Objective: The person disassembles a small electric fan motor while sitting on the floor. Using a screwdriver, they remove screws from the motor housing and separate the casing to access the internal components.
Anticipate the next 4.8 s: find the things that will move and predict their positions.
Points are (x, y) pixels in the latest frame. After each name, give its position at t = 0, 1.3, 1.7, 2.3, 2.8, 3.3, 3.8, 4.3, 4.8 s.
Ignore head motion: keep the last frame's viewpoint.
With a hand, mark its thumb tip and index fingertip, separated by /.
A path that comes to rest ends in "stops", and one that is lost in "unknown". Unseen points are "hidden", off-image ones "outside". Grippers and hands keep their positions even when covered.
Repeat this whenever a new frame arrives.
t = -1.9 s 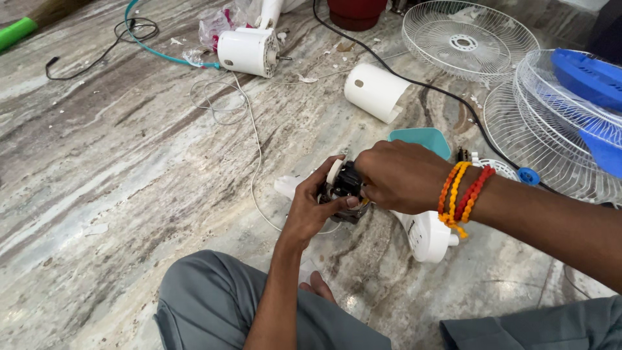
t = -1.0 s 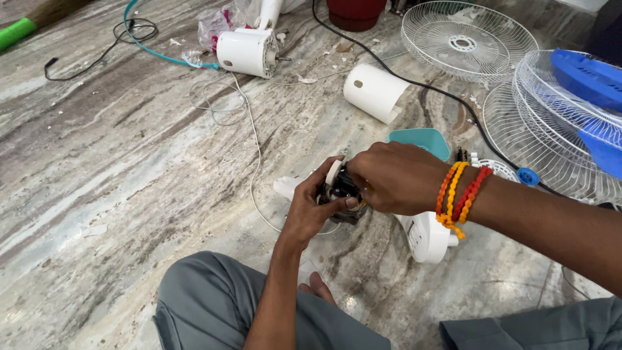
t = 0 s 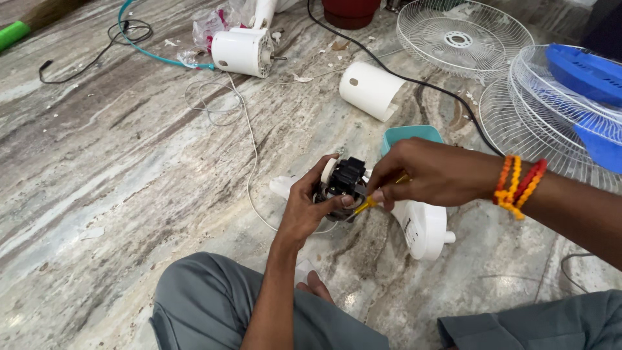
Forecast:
yellow-handled screwdriver: (370, 200) (361, 199) (354, 200) (355, 199) (355, 198) (357, 199) (359, 196) (359, 194) (367, 178)
right hand: (372, 200)/(364, 198) (351, 206)/(364, 209) (357, 209)/(364, 213) (353, 208)/(365, 211) (357, 213)/(364, 211) (355, 212)/(363, 208) (350, 214)/(367, 213) (358, 207)/(367, 203) (365, 190)/(370, 186)

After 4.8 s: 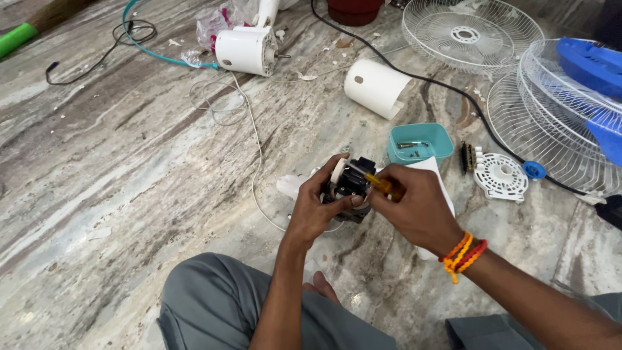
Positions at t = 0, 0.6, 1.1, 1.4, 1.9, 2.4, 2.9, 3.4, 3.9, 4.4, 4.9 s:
black fan motor with gearbox: (350, 188) (352, 185) (353, 185) (354, 187) (356, 194) (355, 196) (358, 197) (358, 199) (359, 199) (361, 197) (356, 190)
yellow-handled screwdriver: (374, 181) (444, 123) (395, 149) (363, 165) (359, 162) (364, 159) (373, 159) (374, 161) (374, 161) (394, 167) (387, 167)
left hand: (363, 203)/(348, 157) (363, 201)/(346, 156) (363, 202)/(349, 158) (363, 209)/(352, 162) (378, 238)/(332, 181) (365, 226)/(333, 183) (363, 229)/(334, 183) (363, 231)/(336, 185) (366, 230)/(341, 184) (370, 227)/(337, 182) (373, 219)/(332, 176)
right hand: (373, 193)/(378, 189) (432, 139)/(434, 144) (378, 152)/(390, 158) (358, 197)/(375, 173) (358, 196)/(381, 176) (357, 194)/(385, 184) (360, 190)/(393, 185) (362, 195)/(396, 187) (365, 196)/(397, 188) (372, 190)/(398, 189) (370, 192)/(377, 171)

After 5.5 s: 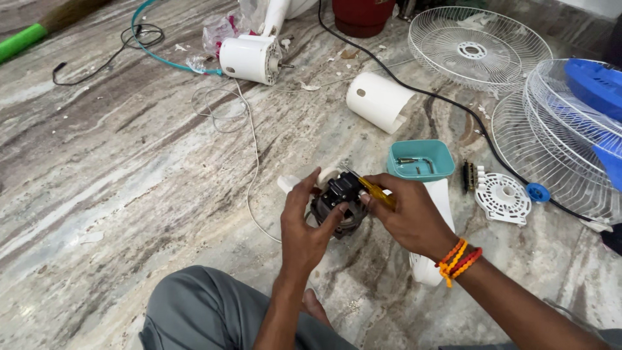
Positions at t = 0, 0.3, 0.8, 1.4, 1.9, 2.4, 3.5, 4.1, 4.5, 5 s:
yellow-handled screwdriver: (374, 191) (382, 189) (364, 225) (361, 224) (359, 220) (371, 225) (365, 219) stops
right hand: (365, 197)/(364, 184) (367, 189)/(373, 180) (363, 235)/(364, 224) (361, 234)/(363, 225) (361, 225)/(362, 234) (363, 227)/(373, 226) stops

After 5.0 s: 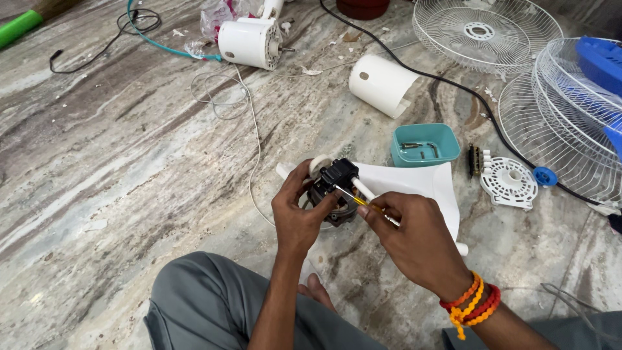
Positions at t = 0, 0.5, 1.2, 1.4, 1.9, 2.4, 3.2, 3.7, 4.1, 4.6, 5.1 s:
right hand: (361, 211)/(370, 214) (359, 213)/(370, 213) (367, 207)/(364, 216) (367, 211)/(364, 217) (368, 211)/(373, 210) (369, 219)/(367, 212) (362, 216)/(371, 207) (365, 216)/(373, 209) (368, 209)/(379, 225) (364, 214)/(377, 222) (365, 217)/(376, 219)

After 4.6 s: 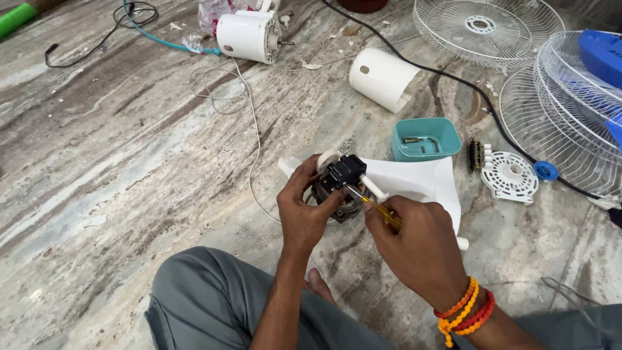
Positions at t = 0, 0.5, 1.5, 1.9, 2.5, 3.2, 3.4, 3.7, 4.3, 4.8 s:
black fan motor with gearbox: (340, 187) (340, 187) (341, 188) (341, 187) (342, 186) (341, 186) (339, 183) (336, 182) (329, 180) (322, 183)
yellow-handled screwdriver: (374, 206) (374, 207) (378, 206) (370, 187) (369, 180) (408, 165) (442, 138) (446, 129) (436, 127) (377, 173)
left hand: (344, 193)/(324, 156) (345, 193)/(324, 156) (348, 192)/(326, 157) (343, 193)/(328, 156) (342, 193)/(326, 157) (349, 189)/(325, 158) (346, 187)/(321, 155) (339, 187)/(317, 146) (332, 182)/(304, 149) (315, 178)/(292, 149)
right hand: (367, 209)/(380, 218) (369, 212)/(380, 214) (369, 215)/(380, 211) (351, 189)/(356, 215) (348, 186)/(349, 196) (391, 178)/(388, 184) (423, 155)/(423, 152) (437, 143)/(438, 145) (430, 136)/(432, 138) (382, 186)/(381, 178)

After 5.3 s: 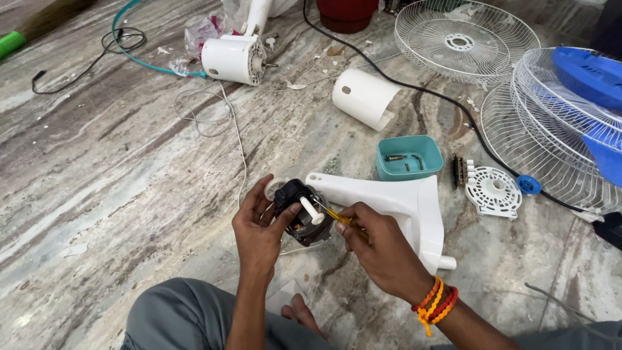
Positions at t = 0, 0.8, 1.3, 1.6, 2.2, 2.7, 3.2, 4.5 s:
right hand: (339, 226)/(339, 225) (337, 223)/(340, 217) (337, 224)/(334, 224) (340, 229)/(338, 215) (344, 224)/(346, 215) (342, 225)/(345, 226) (342, 219)/(352, 233) (339, 223)/(342, 223)

